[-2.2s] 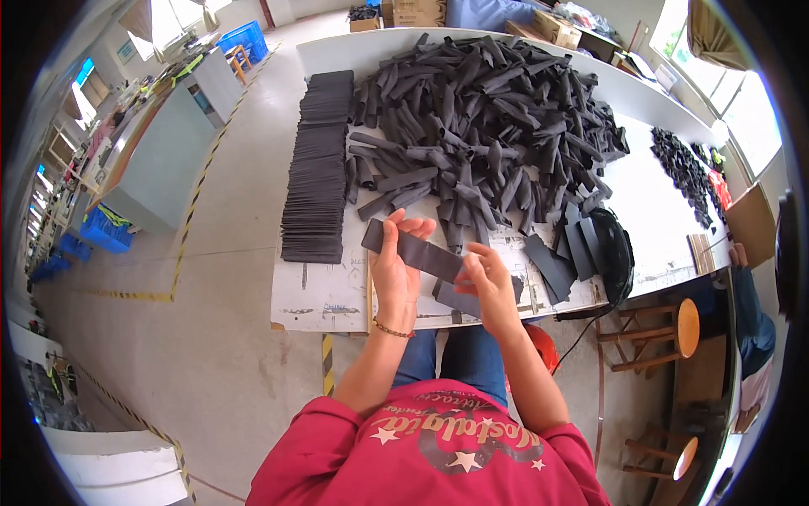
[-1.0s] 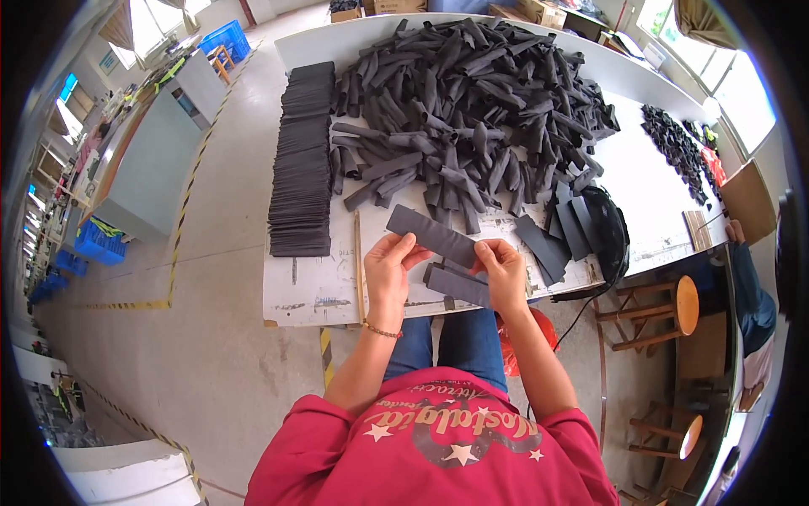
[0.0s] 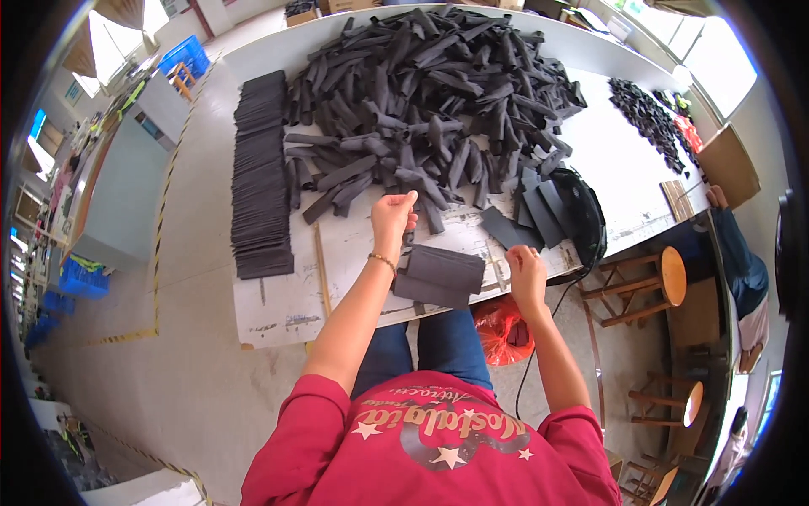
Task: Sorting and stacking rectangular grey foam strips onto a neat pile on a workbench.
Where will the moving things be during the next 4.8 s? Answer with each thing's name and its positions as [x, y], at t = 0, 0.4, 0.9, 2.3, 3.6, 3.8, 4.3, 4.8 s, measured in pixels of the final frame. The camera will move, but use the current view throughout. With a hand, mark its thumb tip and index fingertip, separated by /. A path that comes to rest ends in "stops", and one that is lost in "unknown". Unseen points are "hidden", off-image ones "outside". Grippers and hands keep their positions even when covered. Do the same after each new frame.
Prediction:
grey fabric sleeve: [421, 185] [420, 186] [396, 208] [397, 233] [358, 239] [364, 241] [372, 240] [375, 243]
dark rectangular insert card: [508, 230] [508, 229] [503, 232] [444, 249] [419, 256] [416, 254] [425, 257] hidden
left hand: [413, 193]/[411, 201] [420, 191]/[418, 193] [393, 206]/[392, 209] [411, 233]/[404, 222] [385, 225]/[400, 219] [393, 229]/[409, 223] [365, 217]/[382, 207] [377, 227]/[395, 217]
right hand: [505, 255]/[510, 253] [506, 250]/[512, 240] [513, 245]/[512, 230] [452, 260]/[452, 245] [431, 275]/[434, 266] [423, 271]/[426, 263] [432, 272]/[435, 265] [425, 267]/[430, 262]

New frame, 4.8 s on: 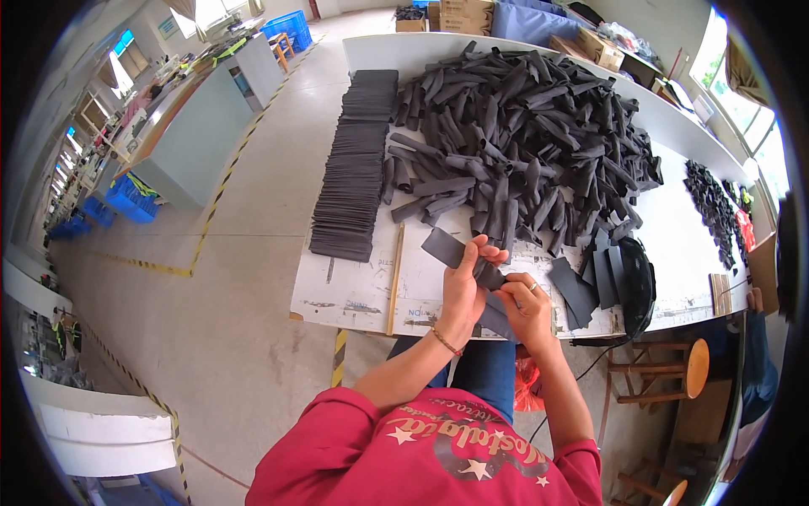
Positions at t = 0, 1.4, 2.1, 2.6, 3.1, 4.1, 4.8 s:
grey fabric sleeve: [463, 257] [470, 268] [472, 274] [471, 272] [477, 265] stops
left hand: [469, 243]/[485, 239] [447, 243]/[458, 236] [436, 246]/[444, 245] [436, 244]/[443, 242] [438, 238]/[443, 238] [470, 266]/[475, 274] [476, 275]/[481, 284]

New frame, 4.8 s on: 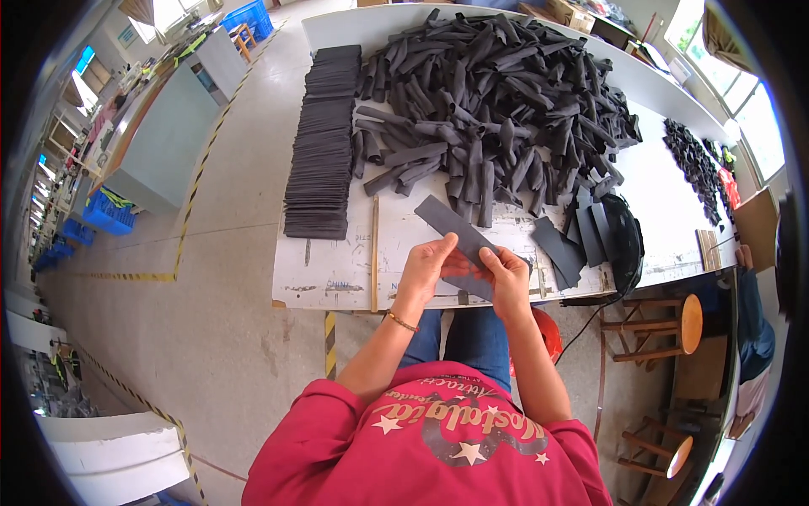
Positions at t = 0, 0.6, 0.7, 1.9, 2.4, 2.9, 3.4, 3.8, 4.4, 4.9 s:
grey fabric sleeve: [458, 233] [483, 260] [481, 278] [498, 258] [496, 257] [490, 261] [495, 259] [495, 259] [495, 259] hidden
grey fabric sleeve: [415, 153] [415, 153] [415, 153] [415, 153] [415, 153] [415, 153] [415, 153] [415, 152] [413, 159] [451, 204]
dark rectangular insert card: hidden hidden hidden [555, 248] [555, 248] [555, 248] [555, 248] [549, 242] [556, 244] [500, 247]
left hand: [457, 241]/[463, 250] [447, 246]/[445, 248] [449, 264]/[444, 265] [473, 242]/[466, 233] [487, 266]/[491, 239] [486, 273]/[483, 242] [482, 254]/[483, 227] [418, 154]/[416, 146] [414, 144]/[411, 147] [451, 199]/[454, 197]
right hand: [484, 250]/[478, 249] [506, 274]/[508, 267] [504, 290]/[510, 283] [523, 273]/[531, 278] [482, 271]/[510, 247] [476, 278]/[505, 254] [496, 270]/[518, 244] [548, 267]/[557, 254] [577, 250]/[576, 235] [498, 266]/[513, 247]

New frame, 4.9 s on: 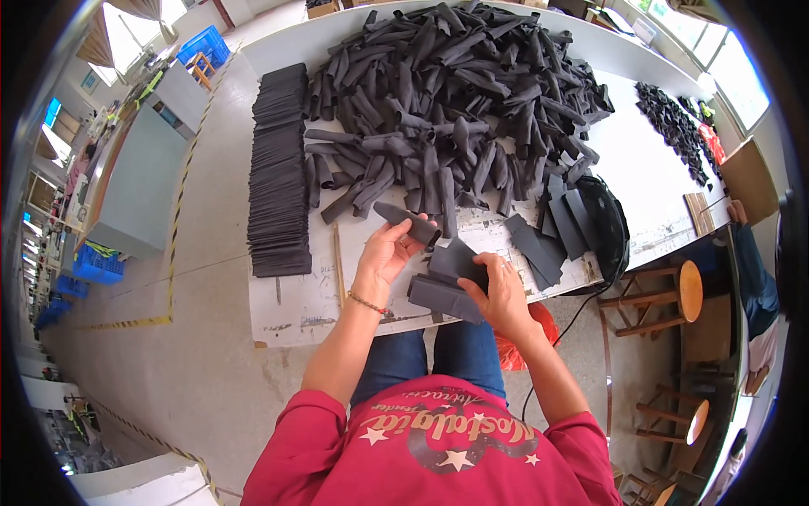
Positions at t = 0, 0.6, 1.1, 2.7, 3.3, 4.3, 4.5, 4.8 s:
grey fabric sleeve: [408, 223] [410, 226] [422, 234] [391, 243] [396, 247] stops
dark rectangular insert card: [465, 262] [458, 264] [463, 257] [445, 265] hidden hidden hidden hidden
left hand: [408, 218]/[412, 214] [408, 223]/[413, 217] [419, 232]/[420, 218] [425, 238]/[434, 238] [398, 227]/[415, 216] [401, 235]/[421, 227] [396, 231]/[416, 221] [385, 230]/[407, 216]
right hand: [465, 283]/[479, 261] [471, 282]/[477, 266] [480, 271]/[478, 254] [447, 288]/[452, 273] [447, 286]/[451, 279] [443, 280]/[447, 273] [434, 276]/[441, 271] [446, 262]/[444, 268]

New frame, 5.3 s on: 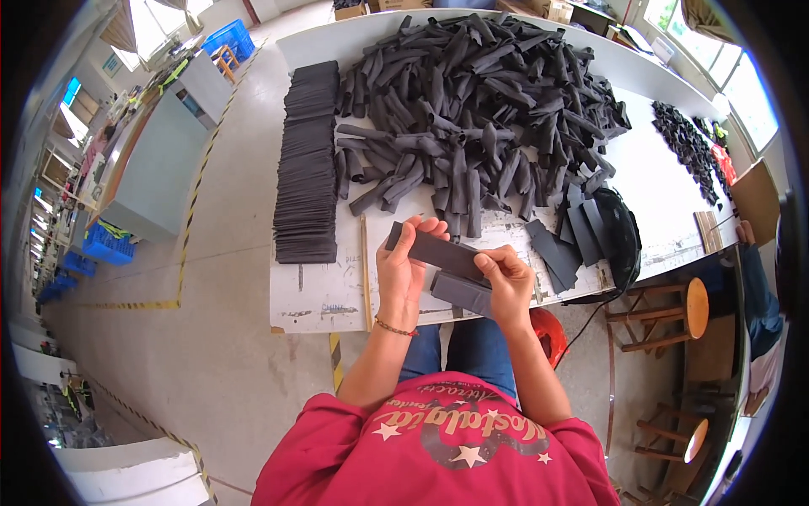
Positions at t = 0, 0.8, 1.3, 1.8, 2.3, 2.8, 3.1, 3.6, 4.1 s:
grey fabric sleeve: [441, 253] [474, 291] stops
grey fabric sleeve: hidden [441, 176] [454, 171] [433, 195] [428, 216] [440, 225] [450, 233] [443, 231] [425, 240]
dark rectangular insert card: hidden [550, 249] [542, 244] [543, 260] [532, 250] [499, 263] [494, 257] [498, 261] [475, 271]
left hand: [406, 223]/[418, 218] [428, 205]/[431, 207] [453, 187]/[442, 189] [426, 200]/[432, 205] [430, 210]/[438, 211] [437, 221]/[444, 215] [447, 227]/[455, 220] [458, 235]/[461, 216] [460, 236]/[474, 231]
right hand: [477, 258]/[477, 257] [512, 287]/[519, 286] [545, 271]/[552, 258] [545, 276]/[548, 266] [523, 263]/[540, 252] [501, 282]/[509, 251] [503, 273]/[505, 253] [485, 274]/[498, 243] [469, 280]/[478, 259]

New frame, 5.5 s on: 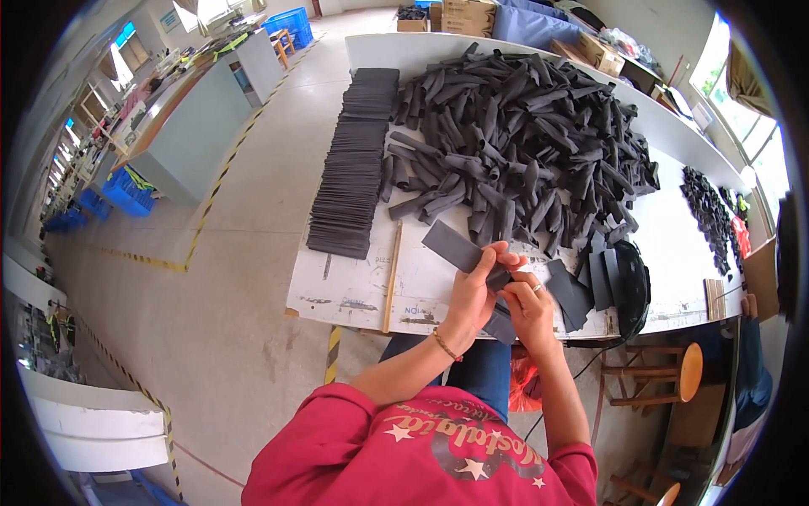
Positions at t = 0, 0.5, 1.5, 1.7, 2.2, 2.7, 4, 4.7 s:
grey fabric sleeve: [465, 254] [462, 255] [469, 271] [475, 272] [501, 287] [504, 301] hidden hidden
grey fabric sleeve: hidden hidden hidden hidden [489, 234] [490, 220] [480, 243] [489, 252]
dark rectangular insert card: hidden hidden [573, 290] [573, 290] [573, 290] [567, 281] [531, 291] [541, 286]
left hand: [487, 249]/[503, 245] [484, 248]/[502, 243] [443, 246]/[450, 241] [439, 243]/[450, 238] [476, 248]/[479, 251] [502, 236]/[490, 236] [481, 241]/[485, 242] [497, 260]/[500, 254]
right hand: [504, 294]/[509, 288] [498, 293]/[506, 285] [505, 286]/[511, 285] [513, 283]/[516, 284] [535, 294]/[532, 296] [562, 304]/[572, 298] [517, 307]/[533, 283] [525, 295]/[535, 278]

